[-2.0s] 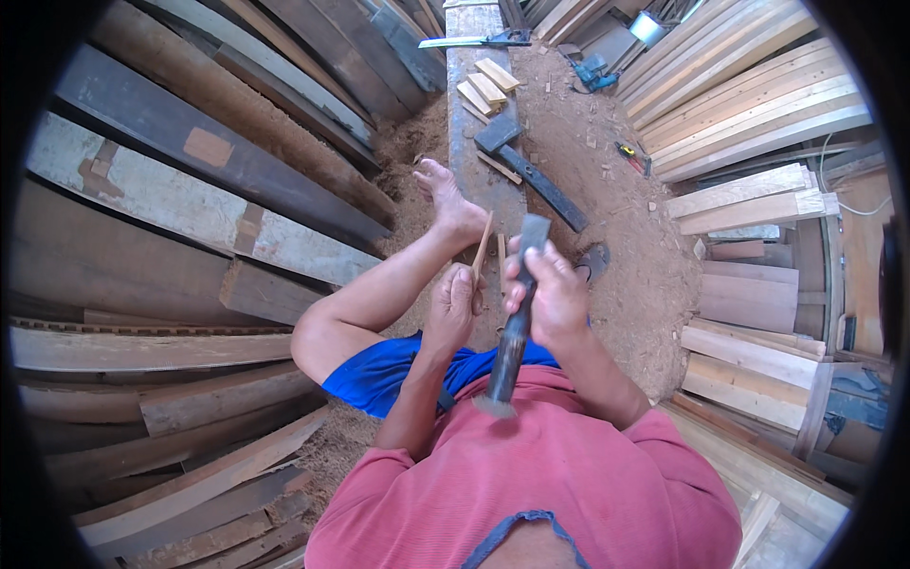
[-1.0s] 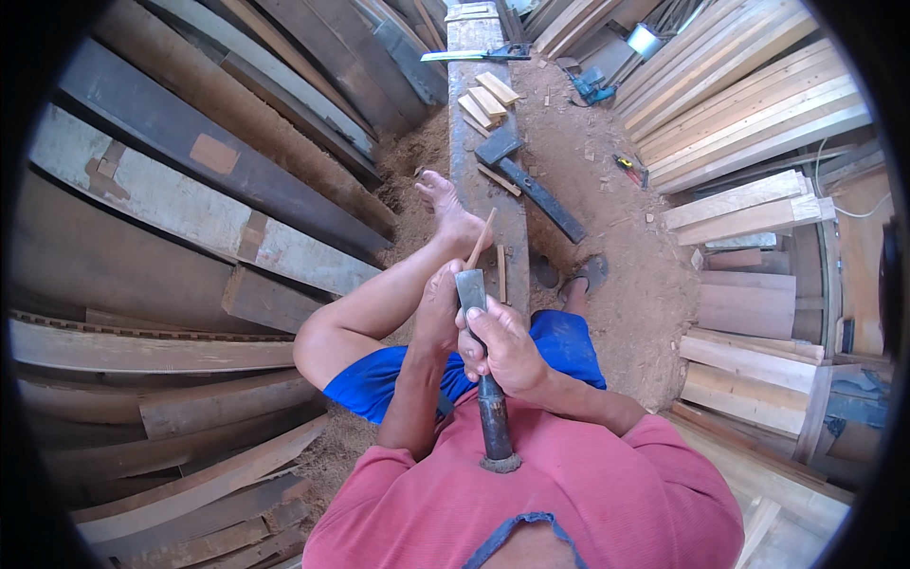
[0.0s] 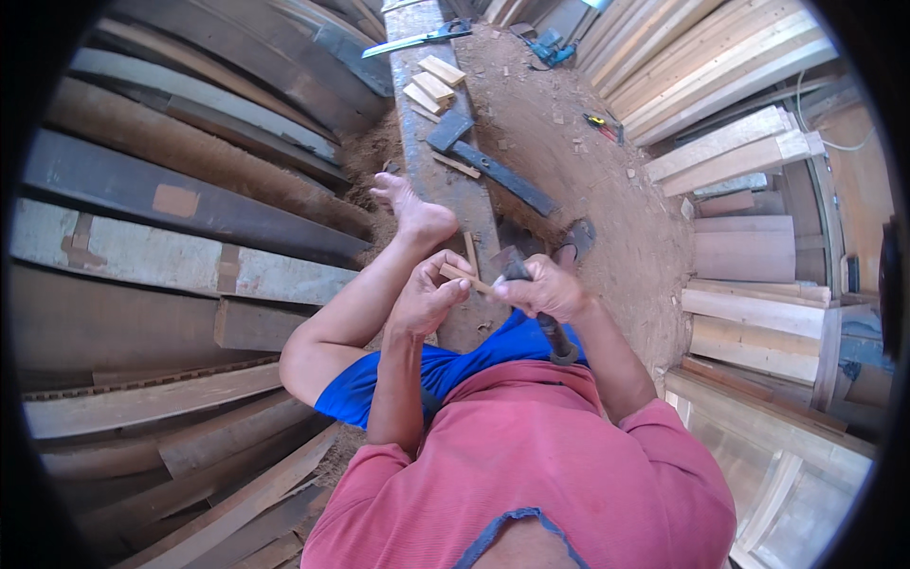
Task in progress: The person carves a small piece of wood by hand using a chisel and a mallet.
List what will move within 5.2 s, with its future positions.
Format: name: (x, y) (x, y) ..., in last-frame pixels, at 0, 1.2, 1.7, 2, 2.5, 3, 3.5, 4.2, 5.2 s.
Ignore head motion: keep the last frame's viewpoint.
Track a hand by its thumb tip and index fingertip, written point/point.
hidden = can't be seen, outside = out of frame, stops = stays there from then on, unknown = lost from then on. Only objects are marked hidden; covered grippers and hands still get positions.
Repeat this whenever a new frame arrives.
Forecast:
wide chisel with dark handle: (539, 306) (600, 299) (560, 275) (522, 279) (514, 264) (434, 363) (462, 370) (432, 384) (477, 286)
thin wooden stick: (472, 256) (461, 261) (474, 246) (457, 261) (473, 277) (401, 243) (434, 323) (399, 263) (444, 294)
left hand: (464, 283)/(463, 274) (470, 272)/(452, 271) (476, 251)/(479, 241) (457, 266)/(457, 250) (458, 295)/(465, 301) (392, 266)/(418, 273) (413, 342)/(429, 352) (378, 287)/(403, 294) (423, 303)/(456, 322)
right hand: (497, 290)/(499, 303) (602, 262)/(602, 267) (547, 253)/(539, 261) (499, 267)/(494, 269) (488, 254)/(490, 263) (419, 316)/(405, 315) (454, 332)/(446, 338) (411, 346)/(404, 355) (447, 259)/(441, 259)

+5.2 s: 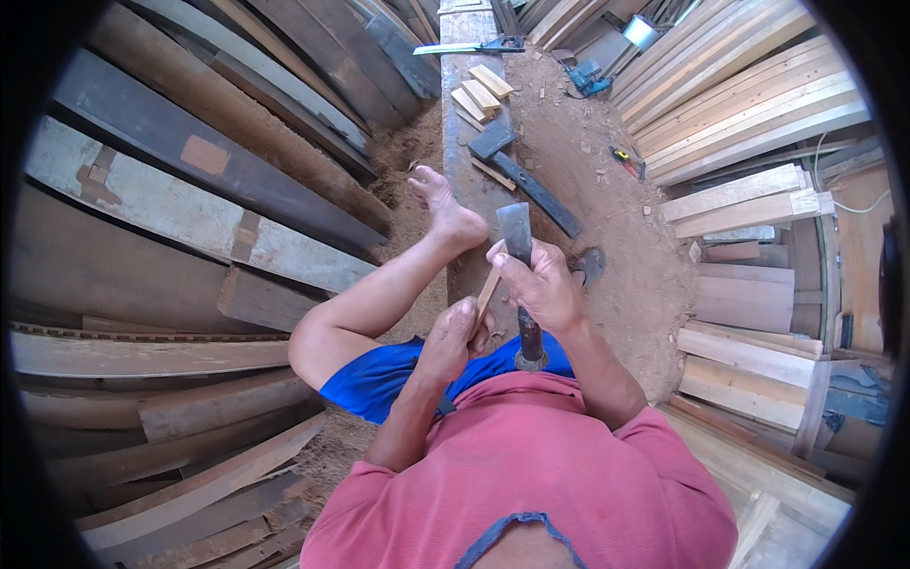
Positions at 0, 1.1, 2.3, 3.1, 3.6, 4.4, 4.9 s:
wide chisel with dark handle: (523, 289) (527, 308) (564, 355) (481, 355) (536, 359) (505, 315) (539, 362)
thin wooden stick: (488, 292) (486, 298) (475, 352) (455, 247) (481, 348) (467, 277) (469, 353)
left hand: (464, 296)/(490, 321) (459, 299)/(486, 329) (456, 357)/(465, 381) (438, 261)/(462, 279) (459, 352)/(466, 371) (455, 278)/(474, 294) (451, 351)/(460, 364)
right hand: (501, 258)/(493, 256) (505, 270)/(498, 262) (577, 296)/(560, 302) (475, 295)/(464, 295) (542, 307)/(528, 312) (516, 258)/(503, 254) (544, 308)/(529, 313)

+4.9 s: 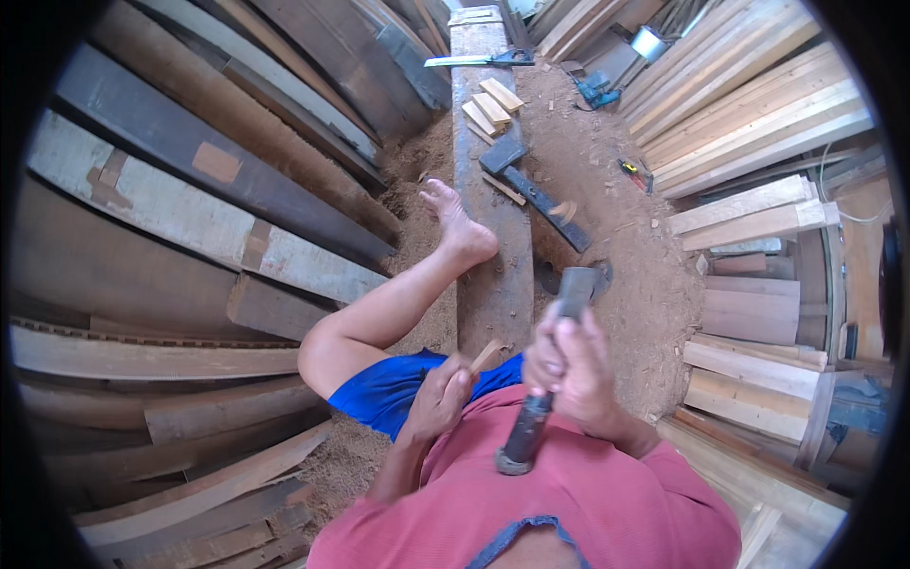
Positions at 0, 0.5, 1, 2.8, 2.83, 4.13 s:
wide chisel with dark handle: (547, 373) (543, 306) (481, 382) (536, 338) (534, 334) (485, 384)
thin wooden stick: (478, 363) (501, 301) (475, 270) (470, 285) (468, 282) (479, 274)
left hand: (460, 360)/(469, 373) (481, 314)/(490, 325) (455, 285)/(470, 302) (456, 296)/(481, 311) (453, 291)/(478, 305) (449, 314)/(464, 331)
right hand: (554, 320)/(538, 325) (522, 264)/(521, 272) (476, 317)/(460, 323) (538, 286)/(528, 277) (538, 284)/(528, 275) (485, 328)/(472, 337)

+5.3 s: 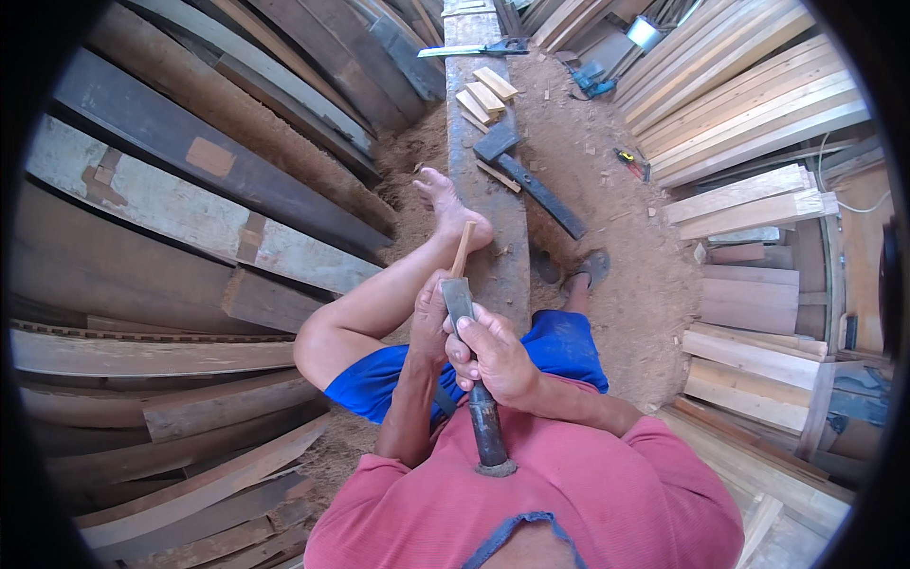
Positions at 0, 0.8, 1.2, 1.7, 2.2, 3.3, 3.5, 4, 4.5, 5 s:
wide chisel with dark handle: (476, 378) (556, 359) (477, 362) (561, 317) (521, 323) (522, 366) (519, 343) (483, 375) (507, 333) (478, 367)
thin wooden stick: (461, 256) (471, 248) (476, 243) (473, 318) (465, 267) (489, 345) (461, 299) (464, 268) (450, 268) (460, 271)
left hand: (444, 277)/(463, 288) (474, 364)/(472, 371) (449, 284)/(466, 292) (456, 336)/(463, 339) (470, 280)/(475, 265) (468, 344)/(478, 362) (447, 301)/(468, 323) (446, 294)/(462, 311) (440, 284)/(463, 300) (448, 301)/(464, 321)
right hand: (464, 318)/(450, 325) (567, 292)/(555, 295) (467, 305)/(456, 308) (547, 263)/(544, 267) (503, 279)/(501, 287) (522, 326)/(509, 329) (521, 296)/(510, 298) (471, 336)/(461, 339) (509, 282)/(500, 283) (473, 328)/(466, 330)

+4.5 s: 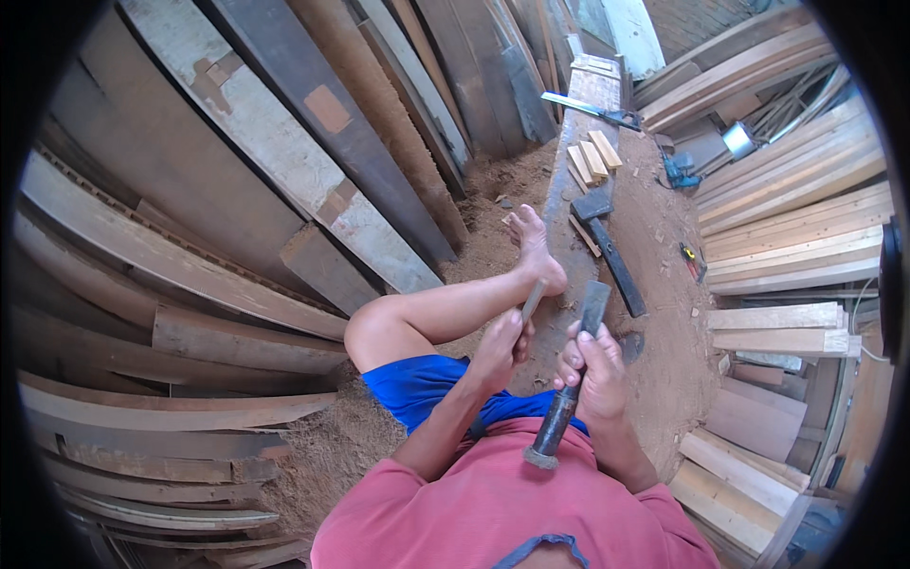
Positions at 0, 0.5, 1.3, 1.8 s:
wide chisel with dark handle: (570, 377) (535, 399) (538, 400) (591, 355)
thin wooden stick: (529, 304) (541, 310) (546, 318) (560, 347)
left hand: (515, 316)/(530, 337) (523, 333)/(528, 355) (531, 343)/(542, 355) (555, 355)/(557, 356)
right hand: (588, 334)/(579, 332) (544, 364)/(536, 363) (552, 359)/(543, 360) (582, 329)/(584, 331)

